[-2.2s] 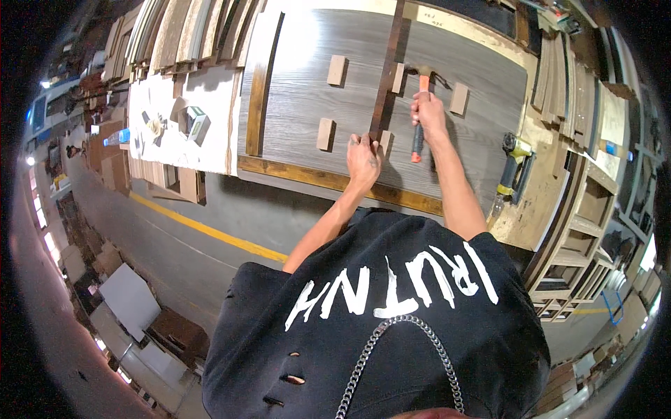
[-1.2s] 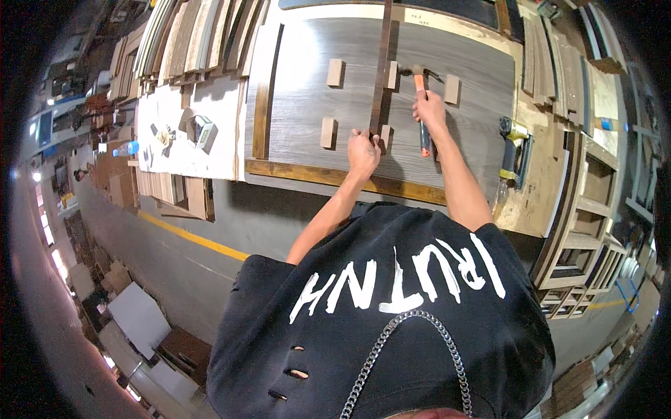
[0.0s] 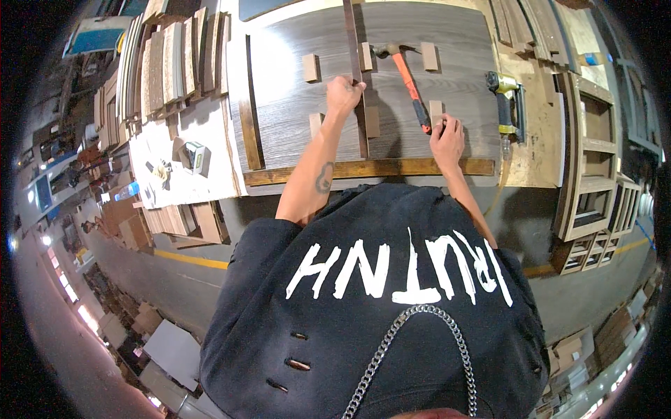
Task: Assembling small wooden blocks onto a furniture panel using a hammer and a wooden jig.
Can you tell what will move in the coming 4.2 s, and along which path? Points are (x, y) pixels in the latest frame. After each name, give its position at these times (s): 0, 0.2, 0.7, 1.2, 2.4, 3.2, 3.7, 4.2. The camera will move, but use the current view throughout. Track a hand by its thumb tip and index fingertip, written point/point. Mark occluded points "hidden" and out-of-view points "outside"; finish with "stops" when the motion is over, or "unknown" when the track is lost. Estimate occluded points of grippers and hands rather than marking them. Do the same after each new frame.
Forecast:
orange-handled claw hammer: (408, 81) (408, 81) (408, 81) (408, 77) (402, 93) (398, 102) (401, 99) (413, 100)
long dark wooden strip: (356, 69) (357, 70) (358, 73) (360, 68) (355, 65) (356, 65) (355, 66) (360, 56)
left hand: (364, 84)/(351, 90) (365, 88)/(353, 93) (360, 115)/(356, 120) (372, 126)/(361, 121) (365, 129)/(355, 119) (364, 129)/(357, 124) (366, 128)/(358, 121) (369, 124)/(360, 116)
right hand: (439, 123)/(444, 115) (440, 121)/(444, 116) (443, 124)/(447, 118) (417, 99)/(423, 87) (398, 87)/(391, 99) (390, 99)/(385, 110) (398, 100)/(395, 109) (409, 112)/(416, 106)

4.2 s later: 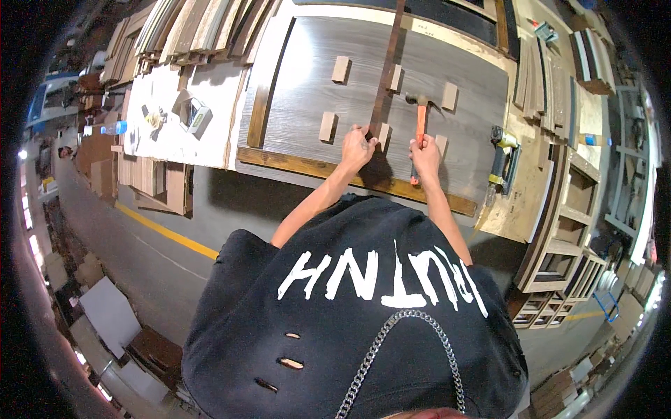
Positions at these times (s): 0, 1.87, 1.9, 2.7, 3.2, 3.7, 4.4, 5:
long dark wooden strip: (387, 75) (378, 81) (379, 80) (524, 172) (537, 189) (529, 181) stops
left hand: (375, 140)/(368, 130) (276, 141)/(283, 143) (276, 140)/(283, 143) (267, 137)/(273, 141) (295, 155)/(300, 159) (328, 158)/(332, 162) (316, 164)/(321, 168) (204, 112)/(204, 109)
right hand: (412, 140)/(419, 137) (375, 120)/(390, 117) (377, 120)/(390, 117) (500, 233)/(514, 229) (493, 243)/(503, 243) (503, 212)/(510, 212) (513, 192)/(522, 194) (410, 164)/(422, 159)

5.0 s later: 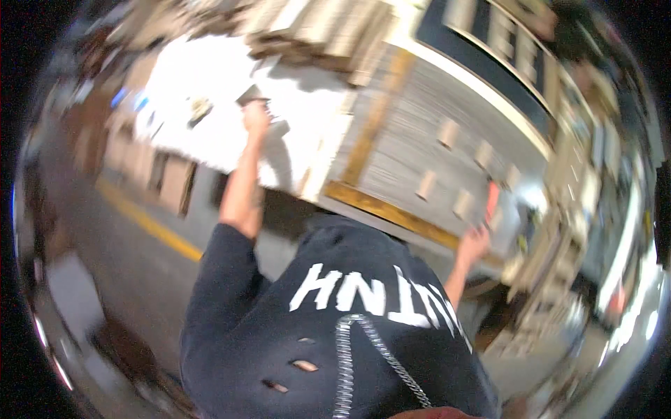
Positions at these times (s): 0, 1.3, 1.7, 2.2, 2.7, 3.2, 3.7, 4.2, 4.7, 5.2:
left hand: (264, 112)/(264, 109) (443, 177)/(449, 160) (448, 171)/(454, 150) (428, 186)/(435, 168) (337, 192)/(327, 177) stops
right hand: (468, 226)/(476, 222) (482, 219)/(484, 215) (473, 204)/(474, 200) (477, 171)/(480, 165) (461, 158)/(465, 147) (465, 156)/(467, 147) (462, 151)/(464, 147) (464, 151)/(467, 143) (459, 150)/(461, 146) (460, 150)/(462, 146)

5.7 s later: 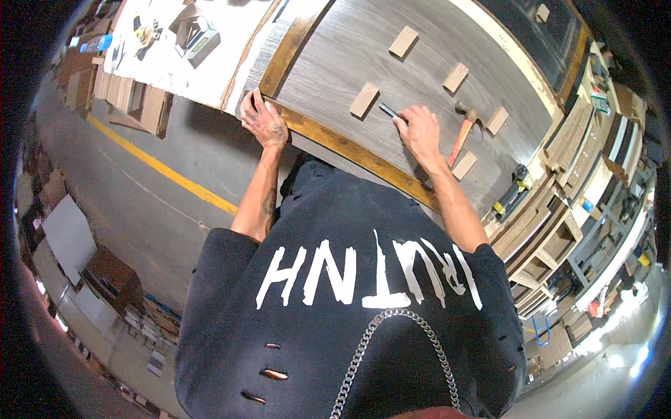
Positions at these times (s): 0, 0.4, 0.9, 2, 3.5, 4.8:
strip of metal brad nails: (393, 114) (393, 119) (391, 116) (240, 48) (226, 52) (226, 52)
dark utility knife blade: hidden hidden hidden (296, 11) (391, 123) (382, 116)
left hand: (269, 105)/(258, 90) (271, 105)/(260, 90) (269, 105)/(256, 91) (184, 55)/(189, 56) (387, 120)/(387, 116) (376, 159)/(386, 129)
right hand: (395, 120)/(402, 117) (398, 125)/(404, 123) (396, 124)/(402, 121) (261, 53)/(274, 51) (380, 180)/(383, 178) (429, 184)/(426, 180)

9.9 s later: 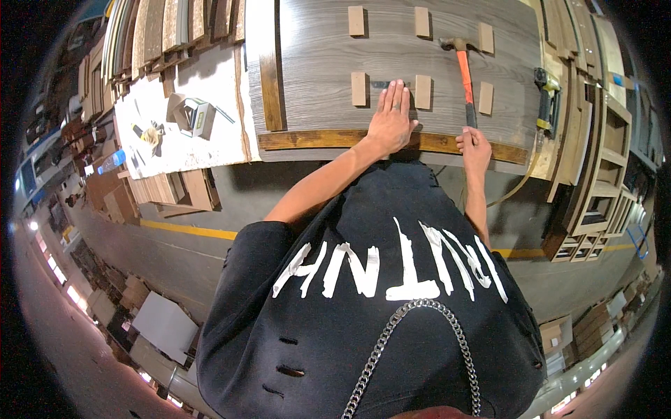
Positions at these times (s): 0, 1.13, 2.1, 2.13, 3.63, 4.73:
dark utility knife blade: (389, 84) (389, 80) hidden hidden (391, 81) (387, 104)
right hand: (465, 129)/(462, 128) (465, 129)/(461, 128) (465, 128)/(462, 127) (465, 128)/(463, 127) (412, 90)/(417, 81) (392, 104)/(407, 80)

